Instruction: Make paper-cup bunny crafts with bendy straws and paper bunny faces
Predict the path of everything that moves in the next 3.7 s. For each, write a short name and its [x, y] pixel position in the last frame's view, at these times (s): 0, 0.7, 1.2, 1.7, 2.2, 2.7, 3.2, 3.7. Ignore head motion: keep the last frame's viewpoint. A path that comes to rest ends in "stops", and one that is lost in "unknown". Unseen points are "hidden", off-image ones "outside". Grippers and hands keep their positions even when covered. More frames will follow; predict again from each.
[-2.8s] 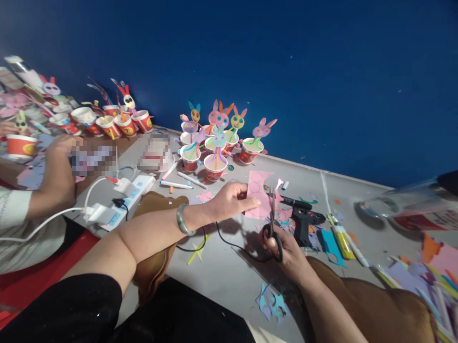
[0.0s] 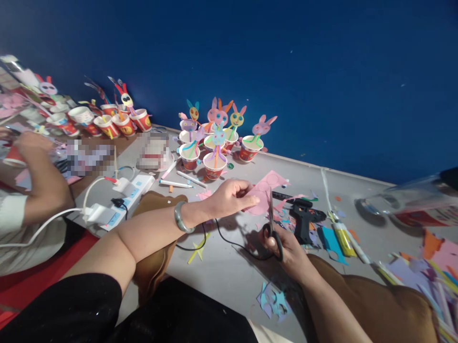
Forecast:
pink paper sheet: [263, 192] [267, 195] [269, 196] [268, 199] [267, 200] [268, 202] stops

